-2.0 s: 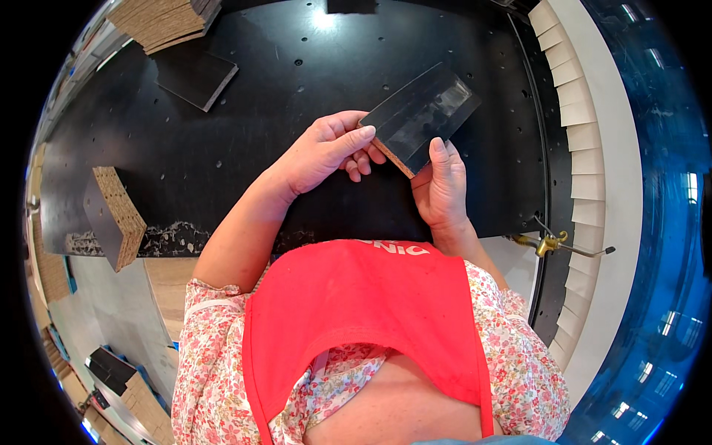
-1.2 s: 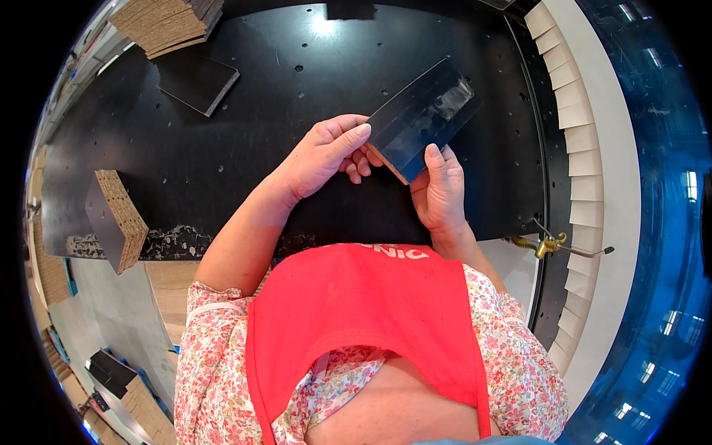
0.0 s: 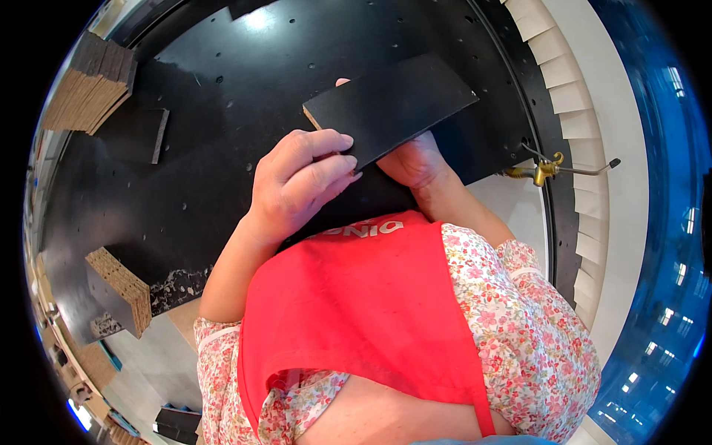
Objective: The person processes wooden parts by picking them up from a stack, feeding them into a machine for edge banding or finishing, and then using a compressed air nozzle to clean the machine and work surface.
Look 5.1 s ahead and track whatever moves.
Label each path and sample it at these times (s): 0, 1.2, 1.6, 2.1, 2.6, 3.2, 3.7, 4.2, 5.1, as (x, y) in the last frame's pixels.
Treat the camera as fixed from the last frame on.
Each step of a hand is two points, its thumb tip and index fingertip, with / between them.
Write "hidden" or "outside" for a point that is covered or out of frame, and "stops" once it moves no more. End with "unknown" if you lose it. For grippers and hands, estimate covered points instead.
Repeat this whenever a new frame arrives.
black laminated board: (392, 108) (407, 65) (411, 21) (419, 24) (397, 3) outside outside stops
black laminated board with two round holes: hidden outside outside outside (238, 88) (218, 92) stops
left hand: (344, 171)/(351, 160) (317, 113)/(326, 97) outside (267, 16)/(246, 1) (228, 151)/(202, 129) (215, 164)/(191, 146) (212, 164)/(188, 145) (211, 167)/(189, 149) (217, 154)/(196, 131)
right hand: (389, 101)/(355, 88) (427, 75)/(417, 54) (409, 41)/(404, 29) (401, 77)/(406, 61) (387, 28)/(390, 25) outside outside outside outside

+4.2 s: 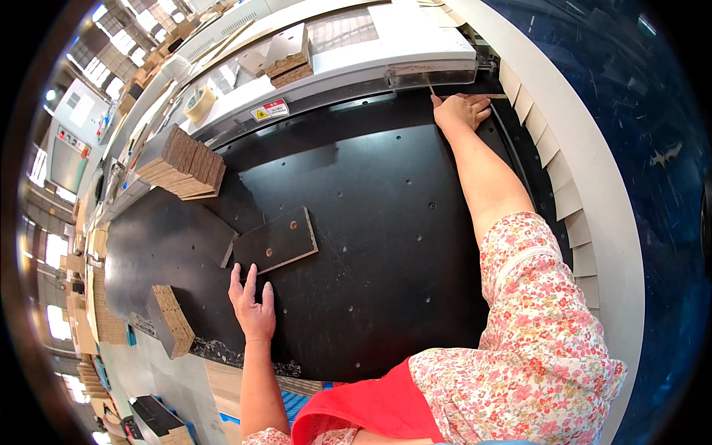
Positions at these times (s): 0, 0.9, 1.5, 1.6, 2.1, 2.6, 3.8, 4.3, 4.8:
black laminated board with two round holes: (276, 240) (276, 240) (335, 196) (354, 186) (511, 131) (512, 118) (509, 122) (515, 87) (520, 97)
left hand: (266, 286)/(252, 267) (271, 281)/(259, 258) (277, 285)/(257, 262) (277, 284)/(258, 263) (281, 284)/(267, 268) unknown
right hand: (436, 97)/(470, 94) (426, 99)/(456, 98) (344, 214)/(353, 180) (362, 202)/(373, 166) (508, 132)/(528, 107) (511, 114)/(519, 99) (504, 108)/(511, 94) (511, 102)/(521, 102) (514, 102)/(521, 100)

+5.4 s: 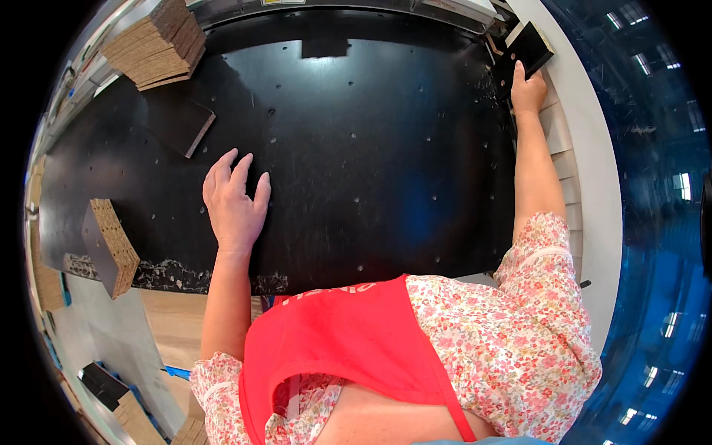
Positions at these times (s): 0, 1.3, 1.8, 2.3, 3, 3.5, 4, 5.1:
black laminated board with two round holes: (521, 58) (467, 39) (461, 28) (440, 46) (358, 78) (316, 108) (251, 143) (99, 246)
right hand: (517, 61)/(521, 64) (471, 56)/(472, 56) (463, 54)/(463, 53) (458, 39)/(458, 42) (407, 81)/(398, 57) (370, 94)/(362, 90) (302, 123)/(292, 125) (317, 141)/(307, 126)

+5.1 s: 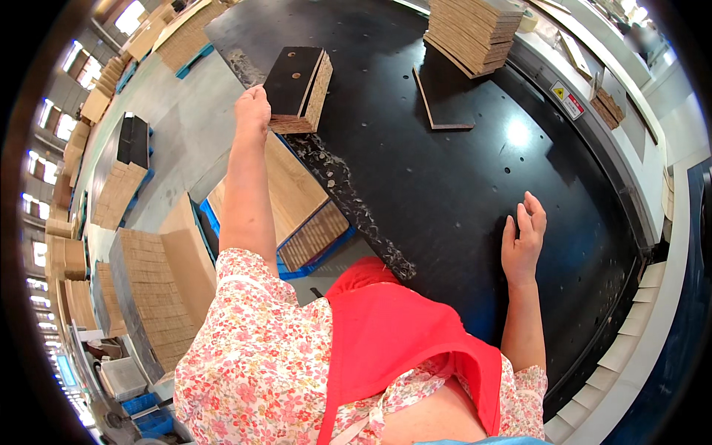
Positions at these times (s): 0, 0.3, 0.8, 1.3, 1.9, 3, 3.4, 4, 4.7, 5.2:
black laminated board: (445, 97) (445, 97) (445, 97) (441, 95) (500, 169) (494, 193) (513, 210) (618, 282) (618, 322) (628, 310)
left hand: (265, 84)/(268, 85) (306, 91)/(269, 78) (314, 89)/(276, 61) (478, 124)/(444, 81) (481, 145)/(505, 158) (463, 147)/(493, 178) (466, 147)/(494, 182) (466, 150)/(492, 174) (476, 165)/(496, 181) (478, 167)/(496, 181)
right hand: (512, 218)/(518, 204) (511, 218)/(517, 204) (507, 217)/(514, 204) (509, 215)/(514, 203) (516, 216)/(538, 200) (517, 225)/(525, 216) (530, 240)/(538, 229) (619, 292)/(618, 294) (614, 326)/(617, 329) (626, 311)/(631, 315)

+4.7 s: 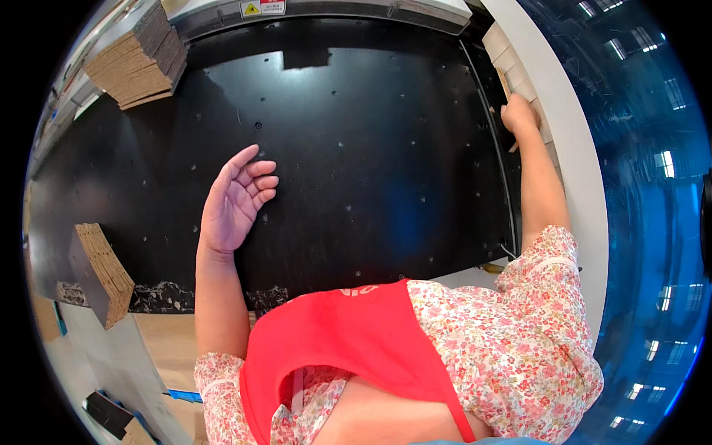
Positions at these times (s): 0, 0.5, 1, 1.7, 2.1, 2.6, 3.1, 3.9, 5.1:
black laminated board: (505, 102) (503, 86) (488, 77) (423, 113) (425, 112) stops
left hand: (224, 164)/(258, 146) (226, 163)/(259, 145) (228, 165)/(258, 147) (218, 162)/(224, 144) (238, 168)/(228, 155) (247, 169)/(238, 158) (248, 170)/(237, 157) unknown
right hand: (504, 108)/(511, 107) (501, 89)/(510, 87) (490, 83)/(493, 80) (427, 136)/(426, 133) (421, 134)/(425, 134) (428, 130)/(431, 130) stops

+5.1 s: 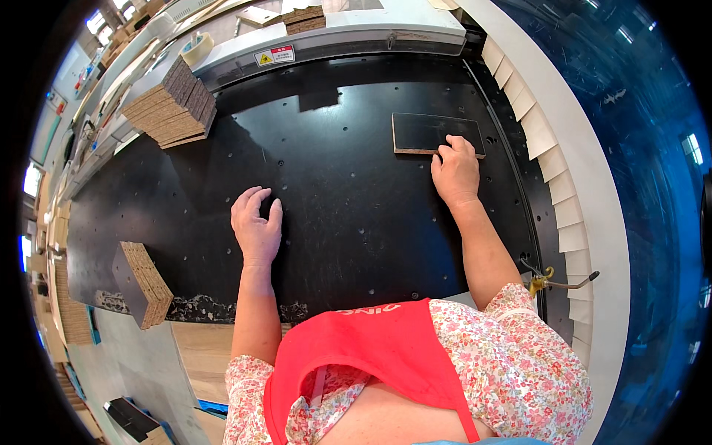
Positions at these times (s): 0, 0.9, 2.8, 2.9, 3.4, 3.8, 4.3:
black laminated board: hidden hidden (353, 60) (353, 60) (353, 60) (349, 63) (326, 100)

